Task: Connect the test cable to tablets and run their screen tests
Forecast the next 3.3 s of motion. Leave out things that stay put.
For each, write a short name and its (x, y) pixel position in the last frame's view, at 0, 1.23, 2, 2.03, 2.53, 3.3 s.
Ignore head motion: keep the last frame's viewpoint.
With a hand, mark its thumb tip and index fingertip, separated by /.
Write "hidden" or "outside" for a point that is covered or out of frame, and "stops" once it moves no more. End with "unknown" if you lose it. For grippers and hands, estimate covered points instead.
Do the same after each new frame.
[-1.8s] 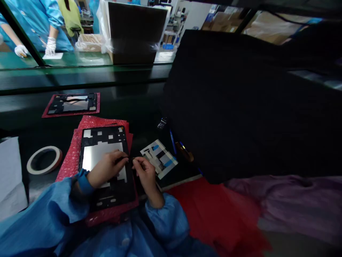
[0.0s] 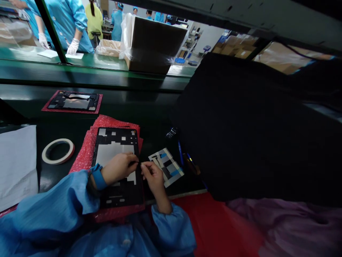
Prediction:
black tablet screen assembly: (118, 166) (170, 150) (120, 160) (118, 160) (117, 149) (117, 142)
taped test board with orange flex cable: (166, 166) (157, 176) (168, 168) (168, 168) (166, 164) (166, 166)
left hand: (136, 163)/(139, 166) (105, 163)/(104, 150) (98, 170)/(113, 173) (95, 169)/(111, 170) (90, 166)/(111, 176) (84, 164)/(113, 167)
right hand: (141, 164)/(141, 166) (174, 174)/(175, 165) (171, 179)/(152, 171) (172, 178)/(157, 169) (153, 163)/(152, 156) (144, 191)/(143, 174)

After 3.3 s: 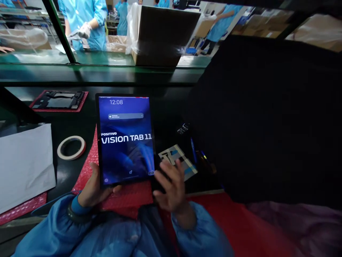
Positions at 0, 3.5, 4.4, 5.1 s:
left hand: (95, 160)/(123, 164) (94, 160)/(119, 160) (91, 166)/(121, 165) (97, 164)/(121, 161)
right hand: (155, 189)/(154, 172) (160, 203)/(155, 182) (193, 142)/(189, 143) (176, 143)/(171, 145)

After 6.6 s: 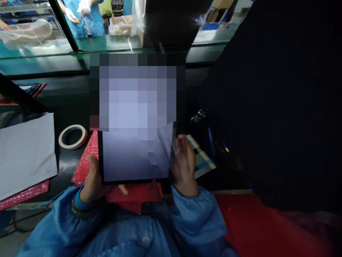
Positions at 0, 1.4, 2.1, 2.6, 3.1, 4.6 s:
left hand: (95, 156)/(126, 155) (93, 153)/(125, 152) (93, 156)/(125, 151) (93, 157)/(129, 160) (97, 158)/(124, 175) (124, 175)/(123, 166)
right hand: (178, 140)/(178, 137) (183, 138)/(181, 137) (184, 138)/(180, 138) (186, 137)/(180, 137) (199, 134)/(183, 143) (178, 192)/(167, 178)

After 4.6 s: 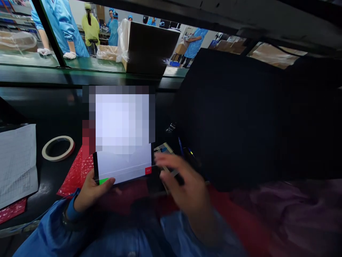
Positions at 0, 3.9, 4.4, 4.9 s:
black tablet screen assembly: (123, 137) hidden hidden (121, 150)
right hand: (160, 174)/(152, 169) (169, 169)/(155, 179) (170, 193)/(148, 195) (149, 206)/(143, 203)

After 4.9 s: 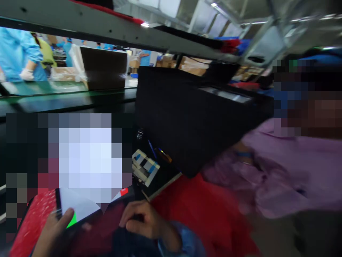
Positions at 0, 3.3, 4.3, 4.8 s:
black tablet screen assembly: (88, 175) (68, 189) (75, 189) (73, 194)
taped test board with orange flex cable: (145, 168) (145, 168) (139, 168) (132, 170)
right hand: (124, 228)/(121, 227) (83, 226)/(67, 218) (116, 175)/(110, 179) (148, 142)/(145, 141)

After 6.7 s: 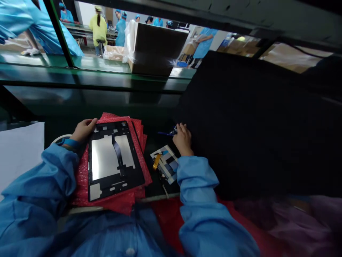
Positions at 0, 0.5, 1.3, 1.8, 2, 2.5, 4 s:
black tablet screen assembly: (113, 158) (111, 159) (103, 107) (97, 100) (94, 97) stops
black tablet screen assembly: hidden hidden (122, 158) (122, 158) (122, 158) (122, 151) (132, 151)
red bubble wrap sheet: (136, 150) (131, 137) (95, 81) (78, 93) (71, 97) stops
taped test board with orange flex cable: (166, 164) (166, 164) (171, 154) (170, 153) (168, 155) (171, 159) (173, 159)
left hand: (98, 118)/(96, 122) (104, 119)/(96, 122) (77, 82)/(76, 82) unknown
right hand: (178, 133)/(178, 124) (137, 165)/(132, 149) (165, 163)/(167, 151) (168, 160)/(163, 153) (170, 160)/(168, 153) (160, 154)/(158, 150) (151, 150)/(148, 148)

